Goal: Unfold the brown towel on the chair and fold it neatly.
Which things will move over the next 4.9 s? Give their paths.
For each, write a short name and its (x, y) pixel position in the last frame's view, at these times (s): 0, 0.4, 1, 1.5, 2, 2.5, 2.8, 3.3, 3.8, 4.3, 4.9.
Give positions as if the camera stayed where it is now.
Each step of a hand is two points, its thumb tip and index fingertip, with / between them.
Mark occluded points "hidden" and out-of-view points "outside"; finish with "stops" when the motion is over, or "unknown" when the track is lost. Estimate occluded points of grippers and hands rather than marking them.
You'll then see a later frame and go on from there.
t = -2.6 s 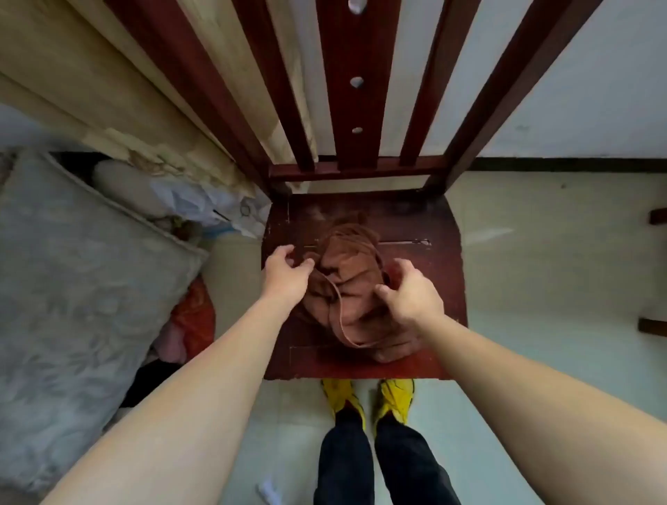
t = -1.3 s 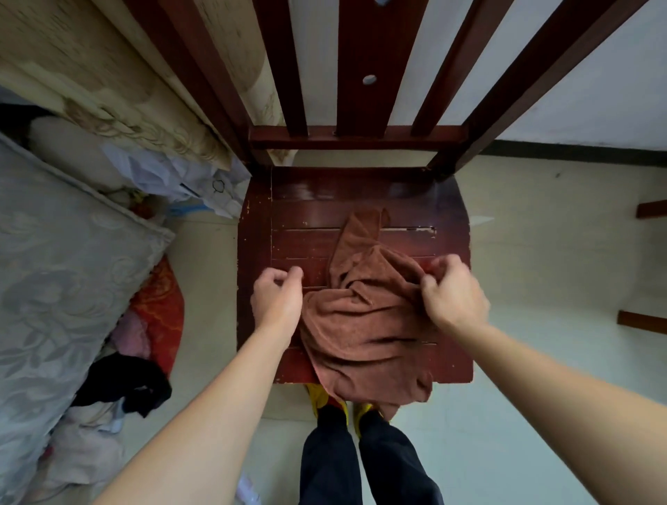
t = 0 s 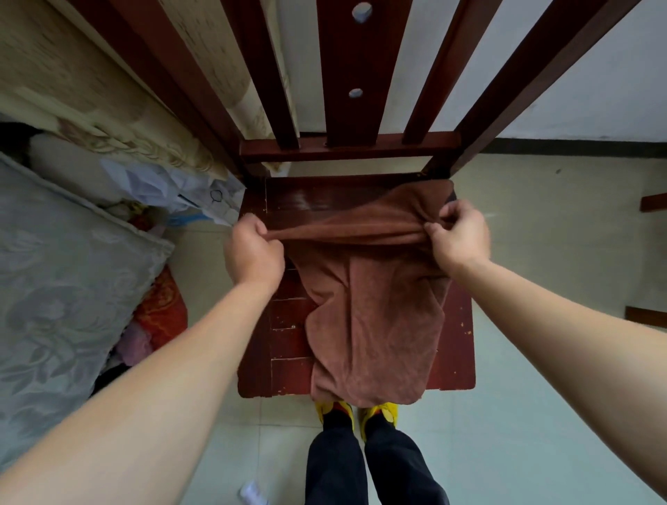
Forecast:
brown towel: (370, 286) (368, 296) (361, 286) (361, 287) (358, 286) (357, 285) (350, 284) (357, 287) (357, 282) (358, 303) (352, 295)
left hand: (262, 246)/(266, 240) (279, 222)/(274, 225) (302, 253)/(281, 269) (282, 278)/(274, 269) (289, 242)/(277, 206) (294, 335)/(285, 349) (265, 319)/(259, 322) (273, 344)/(269, 350) (321, 398)/(308, 395) (291, 385)/(292, 394) (256, 347)/(251, 371)
right hand: (430, 221)/(438, 216) (408, 214)/(425, 204) (430, 234)/(449, 238) (441, 256)/(452, 247) (391, 233)/(389, 194) (427, 319)/(443, 332) (439, 292)/(456, 296) (468, 324)/(469, 336) (401, 394)/(415, 412) (428, 394)/(419, 380) (441, 346)/(446, 355)

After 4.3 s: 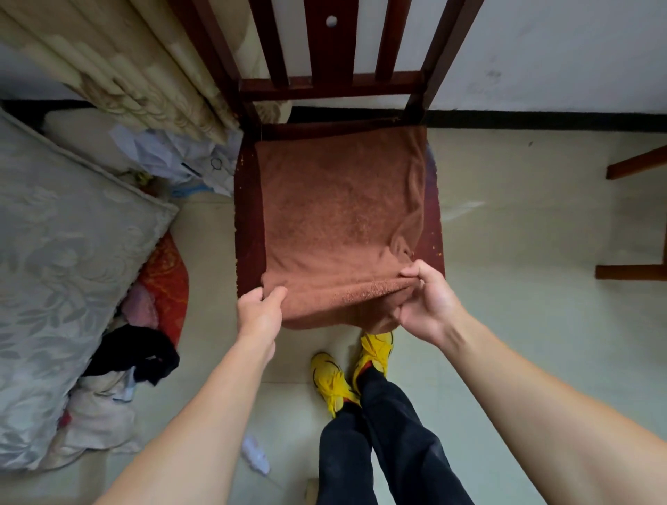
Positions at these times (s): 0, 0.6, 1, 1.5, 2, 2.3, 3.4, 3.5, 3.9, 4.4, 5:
brown towel: (342, 227) (337, 224) (337, 222) (337, 220) (339, 233) (340, 235) (348, 305) (346, 313) (352, 359) (349, 340) (341, 255)
left hand: (283, 288)/(284, 292) (253, 259)/(248, 275) (264, 212)/(258, 219) (293, 319)/(271, 316) (275, 277)/(272, 282) (295, 318)/(298, 304) (262, 433)/(241, 424) (255, 452)/(235, 440) outside outside (185, 264)/(194, 268)
right hand: (397, 278)/(390, 272) (411, 250)/(415, 259) (400, 201)/(414, 188) (397, 319)/(408, 306) (421, 264)/(418, 272) (402, 295)/(408, 291) (472, 414)/(471, 380) (485, 435)/(481, 424) outside (532, 504)/outside (518, 253)/(520, 261)

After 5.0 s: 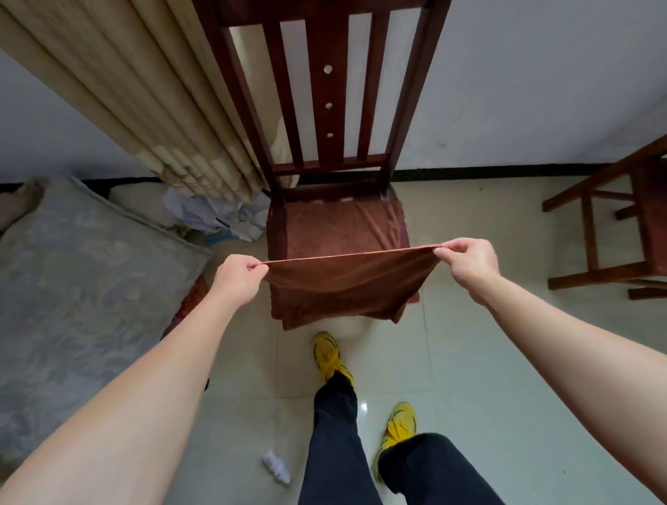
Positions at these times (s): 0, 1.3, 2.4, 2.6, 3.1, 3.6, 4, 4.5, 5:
brown towel: (344, 266) (342, 262) (340, 254) (339, 253) (341, 252) (345, 252) (344, 260) (344, 260) (342, 239)
left hand: (263, 264)/(264, 268) (289, 206)/(289, 205) (307, 277)/(302, 270) (292, 303)/(283, 302) (304, 313)/(300, 315) (290, 317)/(288, 315) (285, 327)/(283, 320) (280, 320)/(278, 316) (269, 237)/(275, 236)
right hand: (435, 248)/(437, 252) (397, 200)/(398, 200) (408, 290)/(415, 286) (403, 303)/(410, 304) (412, 305)/(404, 302) (426, 303)/(420, 292) (415, 305)/(418, 314) (421, 300)/(425, 298) (400, 209)/(400, 209)

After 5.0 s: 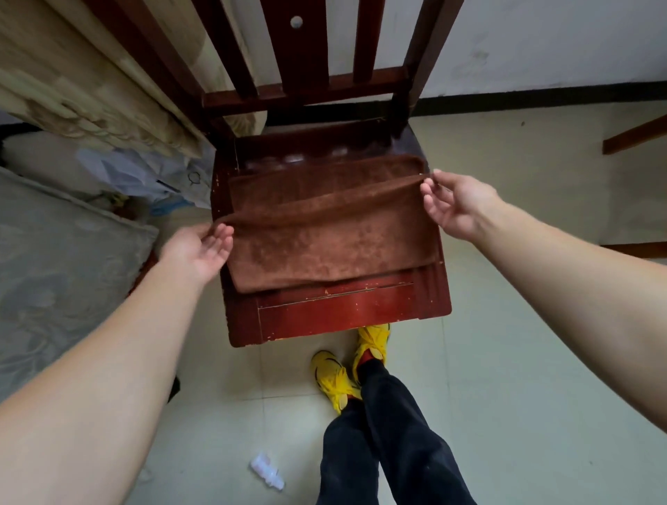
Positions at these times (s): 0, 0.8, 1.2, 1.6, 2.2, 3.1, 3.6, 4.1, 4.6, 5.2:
brown towel: (331, 224) (332, 189) (325, 196) (324, 199) (317, 197) (320, 199) (329, 198) (329, 198) (327, 205) (296, 208)
left hand: (211, 229)/(219, 228) (260, 172)/(265, 162) (257, 160)/(250, 154) (248, 220)/(226, 222) (239, 229)/(238, 238) (266, 212)/(262, 187) (294, 206)/(275, 174) (292, 217)/(266, 188) (293, 218)/(271, 188) (256, 257)/(248, 232)
right hand: (430, 173)/(431, 174) (385, 165)/(375, 150) (359, 182)/(355, 154) (360, 181)/(356, 152) (310, 214)/(298, 186) (314, 218)/(305, 191) (390, 186)/(395, 154) (427, 230)/(441, 203) (395, 207)/(410, 209) (327, 190)/(340, 170)

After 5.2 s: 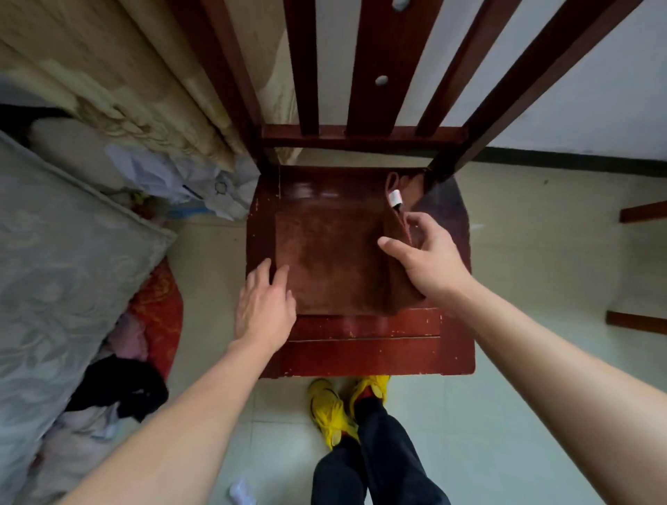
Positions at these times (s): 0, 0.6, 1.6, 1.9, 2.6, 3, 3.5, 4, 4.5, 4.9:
brown towel: (349, 255) (328, 255) (336, 260) (336, 260) (362, 257) (369, 252) (374, 259) (369, 306) (370, 322) (381, 358)
left hand: (288, 289)/(282, 262) (231, 316)/(230, 301) (313, 240)/(306, 204) (314, 259)/(315, 225) (304, 272)/(301, 245) (333, 234)/(316, 215) (342, 227)/(357, 198) (310, 320)/(326, 291) (340, 333)/(343, 276) (335, 382)/(335, 348)
right hand: (379, 239)/(392, 219) (284, 267)/(299, 236) (350, 294)/(354, 255) (381, 283)/(388, 256) (388, 244)/(394, 233) (385, 239)/(394, 199) (420, 254)/(425, 235) (422, 314)/(408, 303) (397, 336)/(403, 291) (413, 377)/(427, 351)

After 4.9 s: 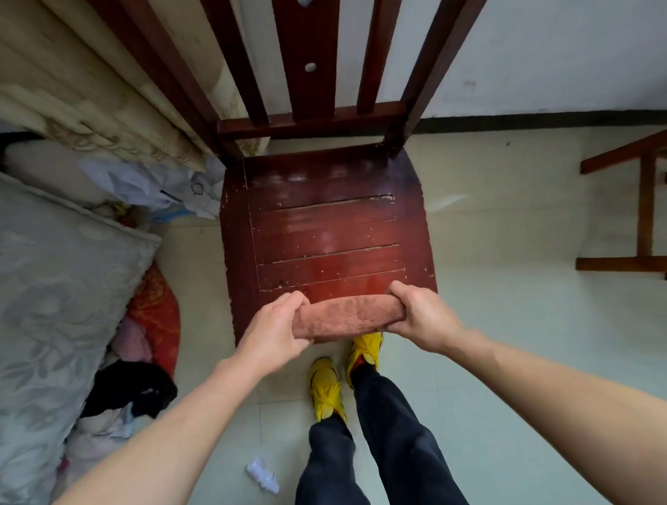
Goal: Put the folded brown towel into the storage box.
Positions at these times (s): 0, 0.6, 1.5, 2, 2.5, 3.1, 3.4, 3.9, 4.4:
brown towel: (349, 315) (602, 467) hidden hidden hidden hidden hidden hidden hidden
left hand: (311, 342)/(308, 312) (443, 477)/(486, 443) unknown
right hand: (380, 328)/(389, 305) outside unknown

